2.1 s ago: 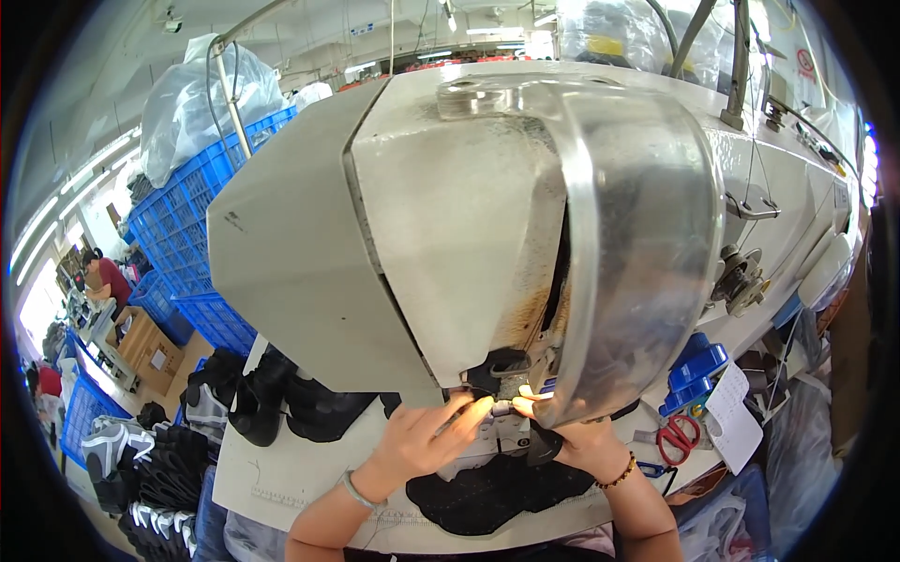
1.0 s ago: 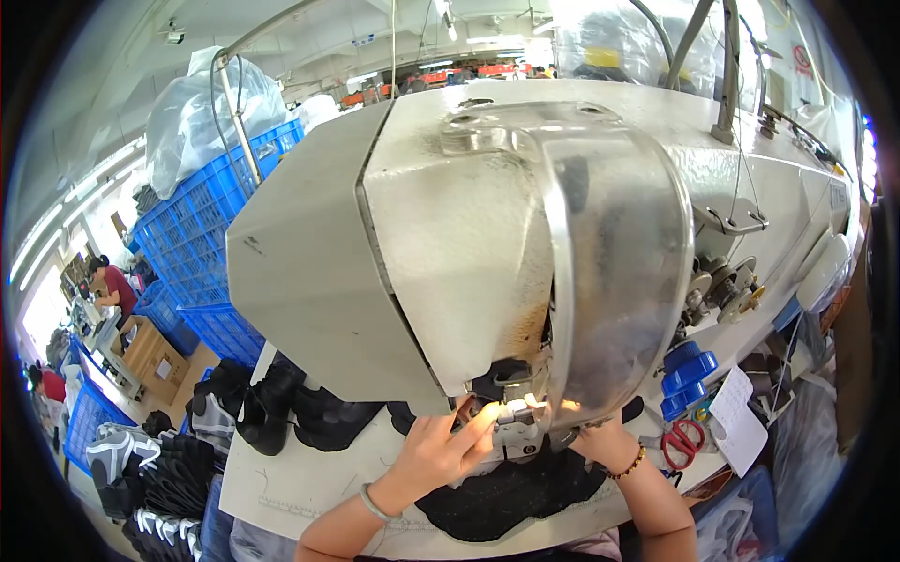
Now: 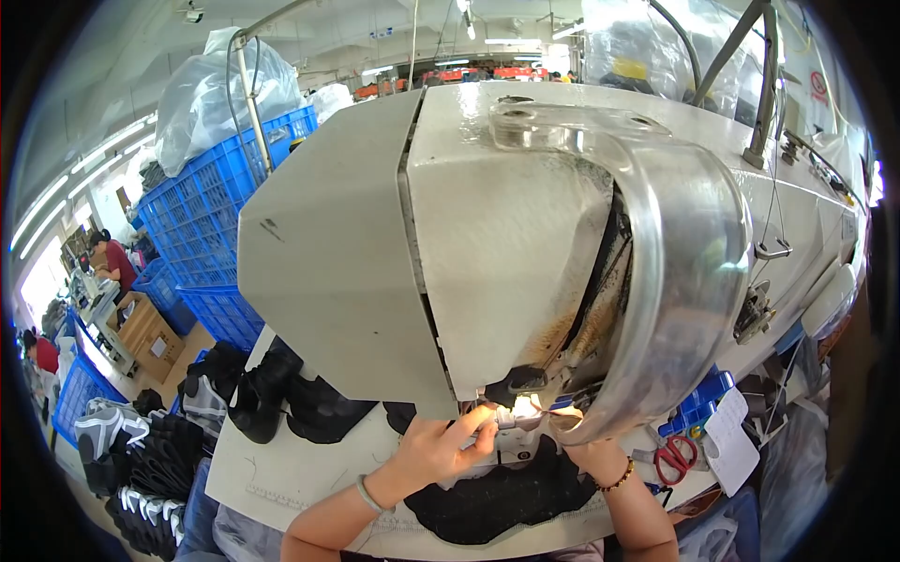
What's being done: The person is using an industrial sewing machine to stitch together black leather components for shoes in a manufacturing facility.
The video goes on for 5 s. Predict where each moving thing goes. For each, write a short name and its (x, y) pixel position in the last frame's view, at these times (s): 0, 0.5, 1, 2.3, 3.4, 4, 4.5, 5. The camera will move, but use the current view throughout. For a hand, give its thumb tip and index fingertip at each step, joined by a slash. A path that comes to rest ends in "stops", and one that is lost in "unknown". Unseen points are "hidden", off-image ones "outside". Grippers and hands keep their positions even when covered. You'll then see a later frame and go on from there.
black leather shoe panel: hidden hidden hidden (550, 429) (482, 502) (474, 505) (490, 504) (480, 507)
left hand: (483, 431)/(488, 411) (487, 432)/(485, 410) (485, 428)/(485, 408) (467, 401)/(466, 391) (477, 513)/(475, 475) (432, 496)/(458, 460) (463, 507)/(474, 473) (437, 512)/(445, 496)
right hand: (538, 434)/(531, 418) (530, 440)/(525, 424) (531, 441)/(528, 426) (521, 450)/(525, 439) (507, 505)/(507, 491) (509, 490)/(506, 485) (507, 490)/(500, 484) (541, 466)/(527, 464)

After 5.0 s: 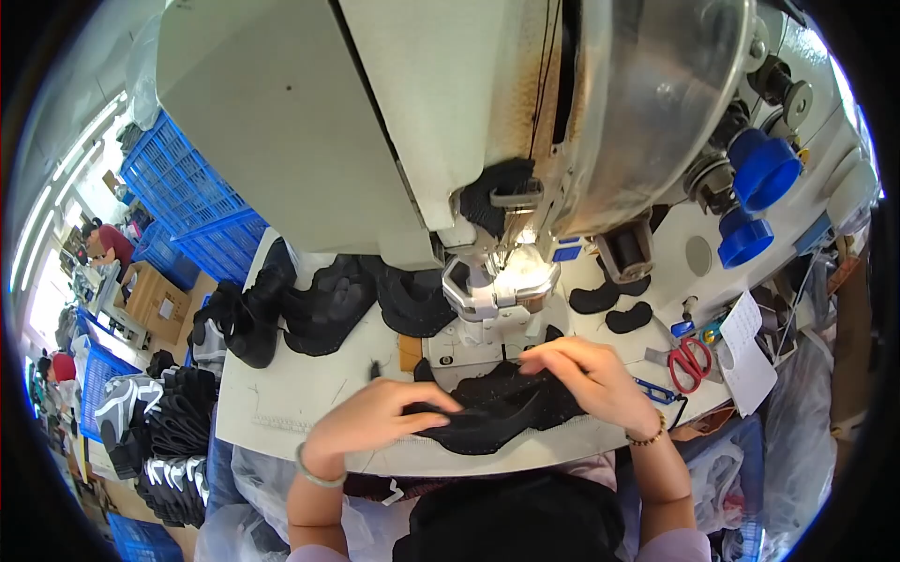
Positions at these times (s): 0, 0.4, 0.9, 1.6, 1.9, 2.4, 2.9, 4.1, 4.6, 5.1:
black leather shoe panel: (485, 410) (350, 311) (319, 313) stops
black leather shoe panel: (485, 440) (485, 440) (485, 440) (485, 440) (495, 417) (519, 387) (503, 338) (487, 317) (475, 324) (474, 330)
small curved black leather patch: (629, 319) (629, 319) (622, 321) (513, 381) (497, 380) (518, 367) (499, 335) (486, 305) hidden hidden
left hand: (440, 418)/(447, 399) (356, 298)/(357, 284) (455, 376)/(449, 351) (493, 398)/(488, 376) (506, 394)/(502, 362) (498, 385)/(501, 353) (474, 353)/(470, 321) (474, 347)/(474, 316) (477, 349)/(478, 314) (477, 346)/(471, 323)
right hand: (549, 359)/(534, 358) (636, 337)/(638, 323) (625, 334)/(626, 313) (568, 366)/(584, 330) (535, 375)/(553, 326) (549, 377)/(560, 320) (529, 347)/(537, 304) (526, 343)/(520, 312) (531, 339)/(521, 311) (534, 331)/(518, 302)

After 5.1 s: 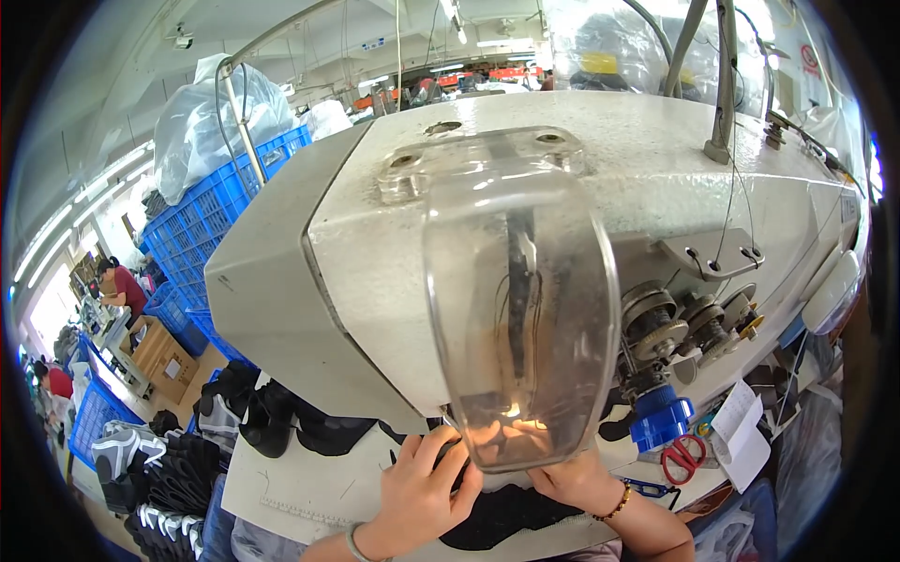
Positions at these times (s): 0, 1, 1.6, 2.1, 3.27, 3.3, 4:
black leather shoe panel: (471, 452) (486, 426) (490, 425) (488, 427) (492, 427) (489, 427) (484, 445)
small curved black leather patch: hidden (488, 416) (492, 414) (490, 416) (497, 415) (493, 416) (475, 438)
left hand: (473, 465)/(468, 447) (478, 456)/(480, 434) (473, 454)/(475, 434) (476, 453)/(477, 436) (481, 456)/(480, 439) (477, 455)/(476, 439) (458, 445)/(469, 417)
right hand: (528, 447)/(513, 426) (528, 445)/(503, 428) (522, 442)/(504, 425) (517, 442)/(505, 425) (520, 447)/(519, 432) (517, 447)/(516, 432) (476, 468)/(472, 468)

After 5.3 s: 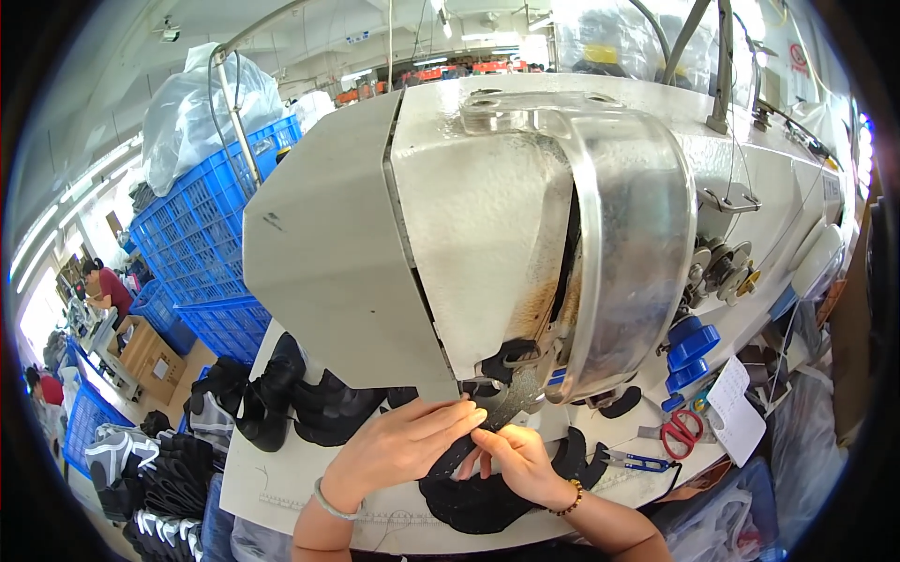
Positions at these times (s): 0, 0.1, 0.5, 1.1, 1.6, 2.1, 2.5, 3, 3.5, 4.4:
left hand: (448, 438)/(473, 414) (446, 440)/(472, 414) (443, 443)/(474, 414) (452, 444)/(476, 412) (468, 452)/(482, 413) (480, 449)/(486, 412) (475, 447)/(491, 418) (477, 448)/(487, 424) (485, 450)/(489, 424) (477, 445)/(490, 418)
right hand: (475, 437)/(466, 462) (471, 439)/(464, 465) (468, 449)/(459, 469) (479, 443)/(464, 451) (495, 443)/(477, 444) (505, 445)/(495, 448) (511, 447)/(499, 439) (514, 446)/(501, 444) (521, 448)/(506, 445) (529, 450)/(509, 438)

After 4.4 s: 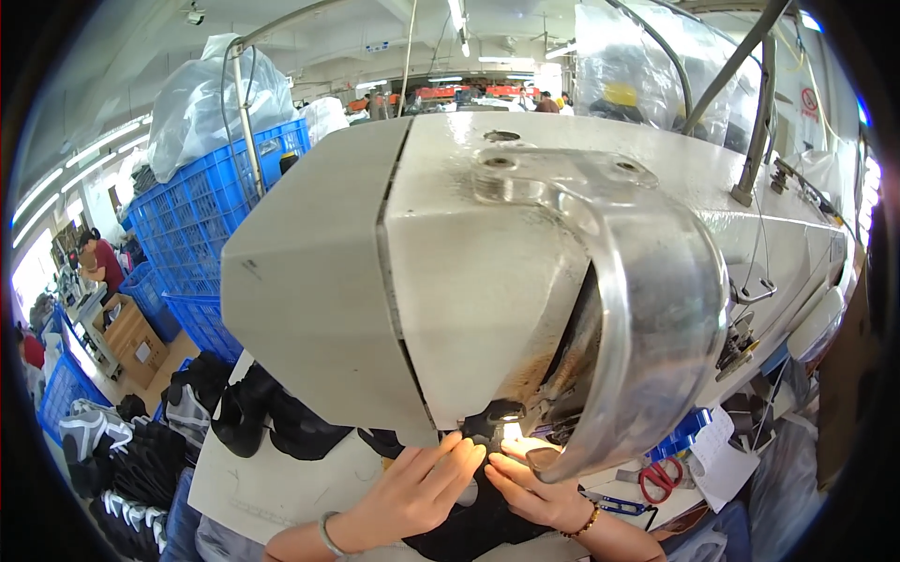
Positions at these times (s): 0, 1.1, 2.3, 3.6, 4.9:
left hand: (455, 478)/(471, 453) (458, 461)/(472, 445) (451, 460)/(467, 449) stops
right hand: (506, 486)/(488, 474) (500, 480)/(490, 470) (506, 484)/(488, 469) (523, 478)/(496, 453) (519, 468)/(512, 442)

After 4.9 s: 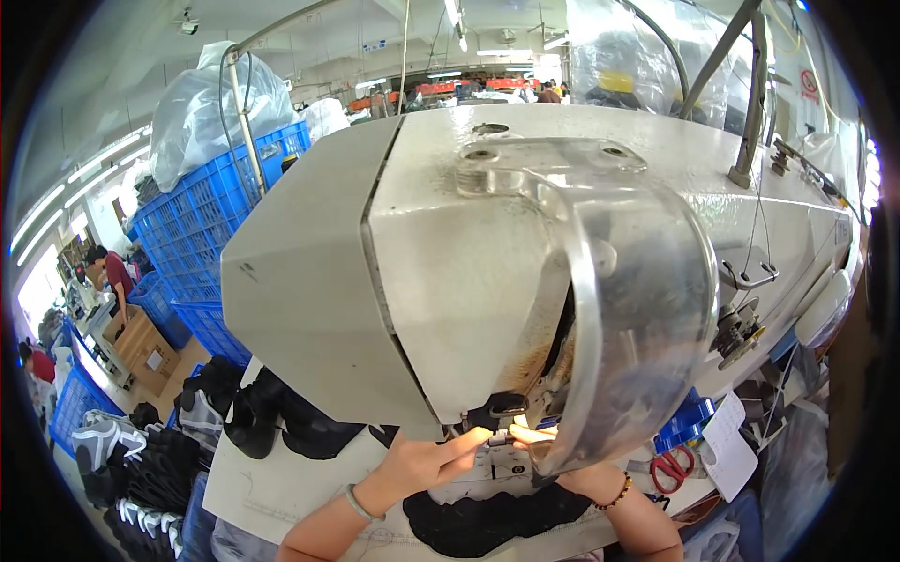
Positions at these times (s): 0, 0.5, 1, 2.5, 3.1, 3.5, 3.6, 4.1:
black leather shoe panel: (506, 441) (506, 437) (510, 438) hidden hidden (451, 428) (447, 429) (312, 455)
left hand: (461, 450)/(481, 434) (460, 451)/(478, 435) (468, 450)/(482, 434) (472, 441)/(471, 430) (466, 443)/(466, 435) (440, 431)/(450, 417) (430, 419)/(444, 400) (328, 426)/(327, 438)
right hand: (529, 460)/(521, 435) (536, 456)/(535, 440) (542, 457)/(551, 446) (533, 459)/(526, 431) (533, 454)/(531, 433) (532, 448)/(529, 432) (533, 442)/(531, 428) (511, 492)/(501, 476)

